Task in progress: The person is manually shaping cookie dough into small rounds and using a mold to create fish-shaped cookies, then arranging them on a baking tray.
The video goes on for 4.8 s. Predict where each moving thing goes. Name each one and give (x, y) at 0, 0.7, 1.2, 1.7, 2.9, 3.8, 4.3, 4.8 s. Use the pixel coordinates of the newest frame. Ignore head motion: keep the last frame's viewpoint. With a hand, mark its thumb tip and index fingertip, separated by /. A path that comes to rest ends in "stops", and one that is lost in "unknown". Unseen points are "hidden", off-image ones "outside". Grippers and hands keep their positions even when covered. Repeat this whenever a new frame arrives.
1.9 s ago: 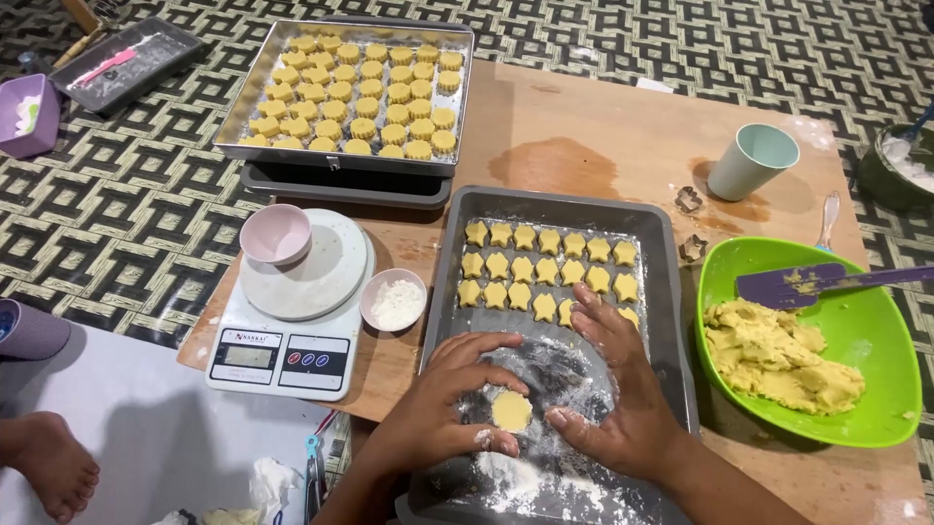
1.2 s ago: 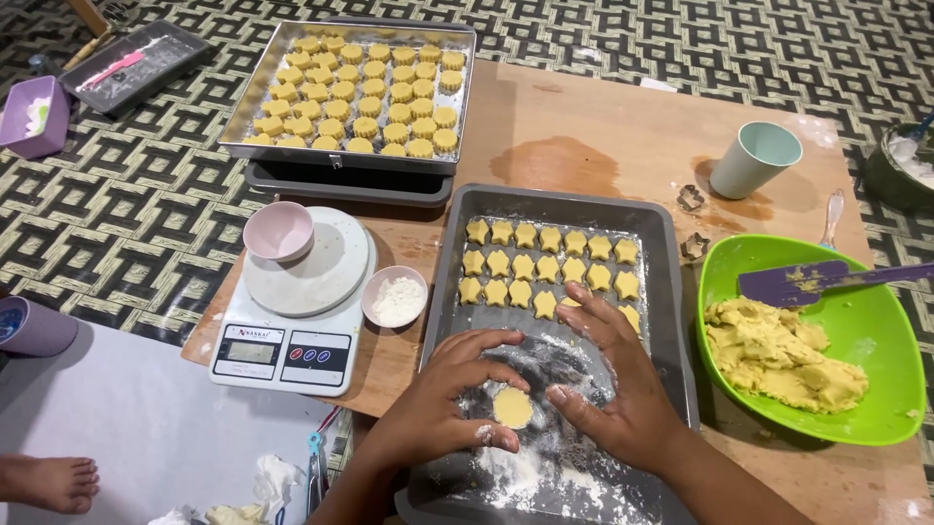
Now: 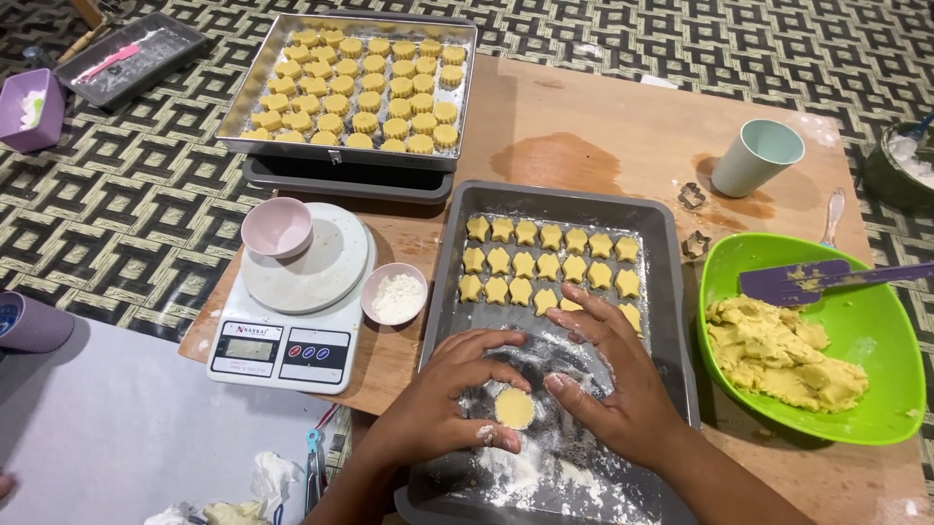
round fluted metal cookie cutter: (514, 408) (516, 407) (419, 387) (311, 364) (551, 356) (549, 361) stops
round fluted dough cookie: (514, 408) (516, 407) (419, 387) (311, 364) (551, 354) (549, 359) stops
left hand: (517, 455)/(521, 398) (518, 454)/(523, 395) (381, 471)/(339, 451) (337, 385)/(314, 335) (554, 393)/(562, 336) (547, 388)/(564, 339) (548, 398)/(565, 344) (549, 396)/(564, 346)
right hand: (553, 384)/(550, 316) (552, 380)/(548, 317) (561, 372)/(557, 311) (549, 379)/(541, 318) (583, 337)/(554, 296) (591, 332)/(554, 299) stops

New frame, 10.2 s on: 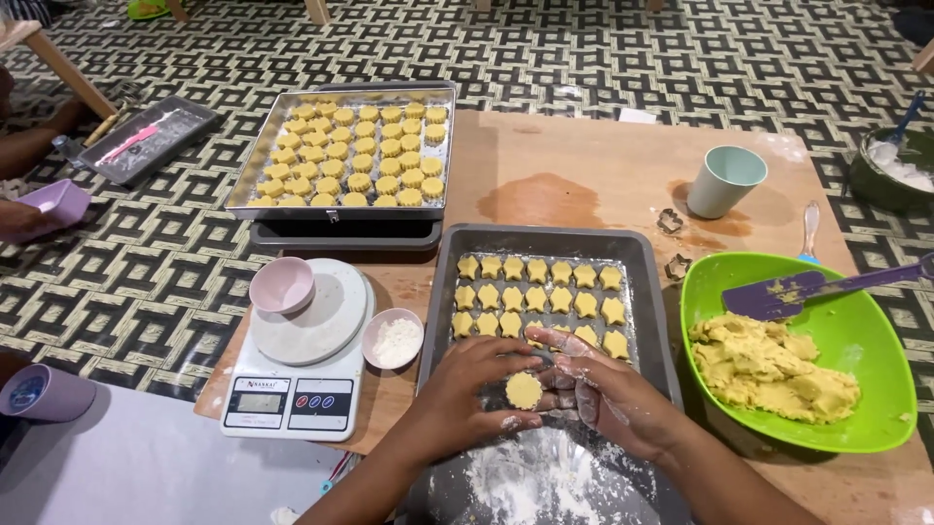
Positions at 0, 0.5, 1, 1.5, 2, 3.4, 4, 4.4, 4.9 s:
round fluted metal cookie cutter: (524, 391) (525, 390) (527, 391) (522, 384) (521, 383) (515, 382) (489, 385) (404, 418) (400, 418)
round fluted dough cookie: (524, 389) (525, 390) (526, 391) (522, 384) (522, 383) (521, 380) (532, 391) (532, 385) (474, 358)
left hand: (538, 430)/(540, 366) (538, 433)/(541, 367) (539, 432)/(541, 367) (534, 418)/(537, 359) (527, 416)/(535, 361) (509, 400)/(514, 358) (491, 402)/(496, 349) (430, 432)/(408, 384) (431, 433)/(412, 385)
right hand: (568, 359)/(536, 333) (567, 358)/(535, 334) (568, 357)/(535, 335) (576, 344)/(542, 320) (585, 338)/(537, 320) (522, 393)/(523, 332) (540, 366)/(519, 344) (526, 400)/(513, 352) (473, 369)/(449, 313)

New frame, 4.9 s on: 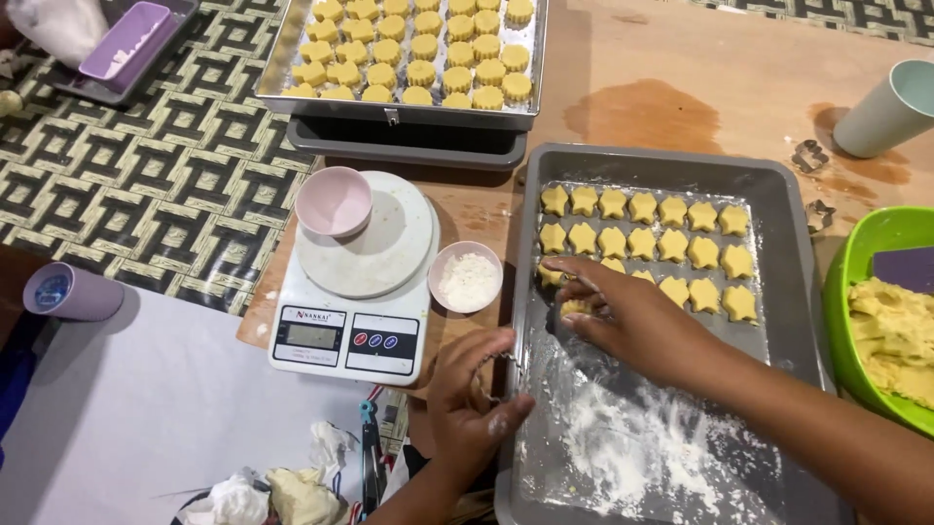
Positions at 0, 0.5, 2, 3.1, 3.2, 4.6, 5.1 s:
round fluted metal cookie cutter: (499, 378) (501, 352) (514, 355) (516, 353) stops
left hand: (539, 399)/(511, 340) (530, 374)/(506, 321) (539, 376)/(514, 324) (543, 370)/(513, 319) (544, 370)/(512, 317) (542, 366)/(513, 316) (541, 363)/(513, 313)
right hand: (575, 325)/(546, 256) (574, 323)/(549, 244) (661, 470)/(631, 386) (766, 359)/(724, 324) (778, 349)/(751, 316) (618, 482)/(572, 413) (751, 511)/(695, 434)

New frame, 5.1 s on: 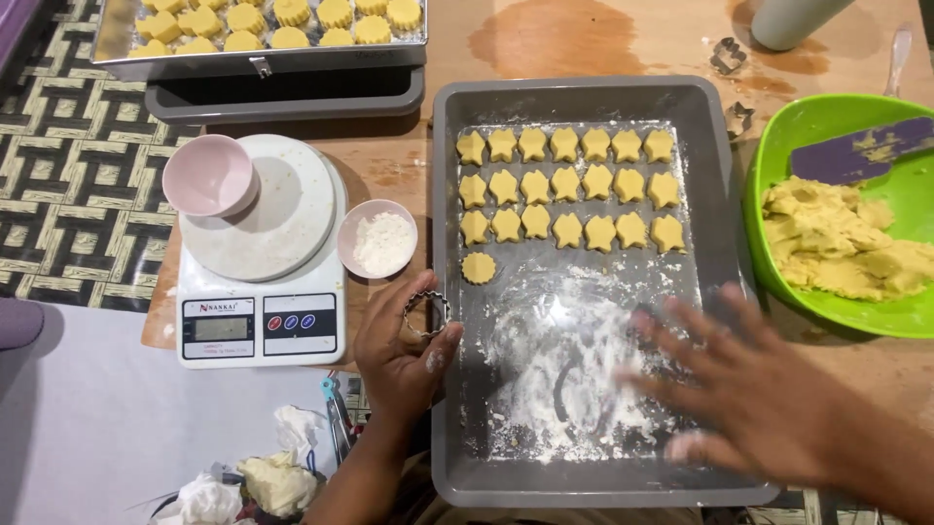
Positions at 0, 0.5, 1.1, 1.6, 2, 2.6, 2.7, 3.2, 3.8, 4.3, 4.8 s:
round fluted metal cookie cutter: (426, 314) (422, 309) (423, 306) (428, 309) (441, 309) (571, 332) (579, 340) (580, 351) stops
small lump of yellow dough: hidden hidden hidden hidden hidden hidden hidden hidden (908, 181) (921, 192) (904, 204)
left hand: (461, 325)/(426, 276) (457, 320)/(424, 274) (457, 321)/(426, 273) (459, 324)/(429, 273) (471, 327)/(439, 274) (576, 376)/(578, 276) (573, 369)/(572, 272) (561, 348)/(557, 281) stops
right hand: (673, 446)/(620, 375) (704, 463)/(676, 360) (654, 446)/(627, 343) (691, 363)/(698, 312) (673, 334)/(662, 313) (590, 347)/(581, 326) (596, 351)/(583, 331) (823, 252)/(838, 189) (900, 192)/(902, 175) outside/(907, 167) outside/(912, 114)

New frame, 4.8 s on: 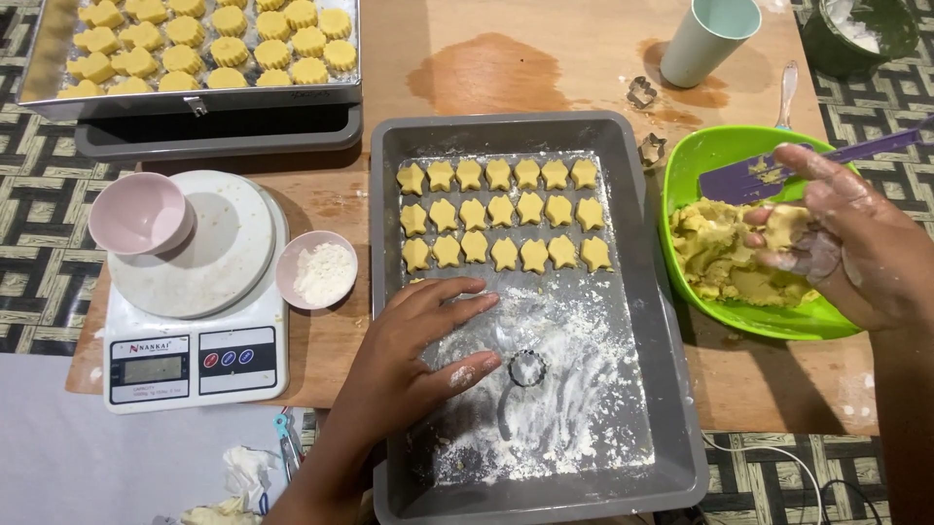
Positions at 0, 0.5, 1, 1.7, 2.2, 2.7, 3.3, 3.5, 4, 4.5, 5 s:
small lump of yellow dough: (785, 226) (804, 233) (786, 217) (751, 237) (725, 252) (534, 375) (521, 360) (520, 360) (530, 366) (529, 360) (528, 358)
right hand: (817, 190)/(784, 152) (811, 200)/(782, 181) (819, 207)/(780, 189) (801, 210)/(787, 203) (745, 254)/(715, 200) (546, 401)/(530, 372) (548, 390)/(527, 367) (562, 403)/(523, 362) (562, 422)/(540, 351) (554, 432)/(526, 360) (555, 417)/(529, 356)

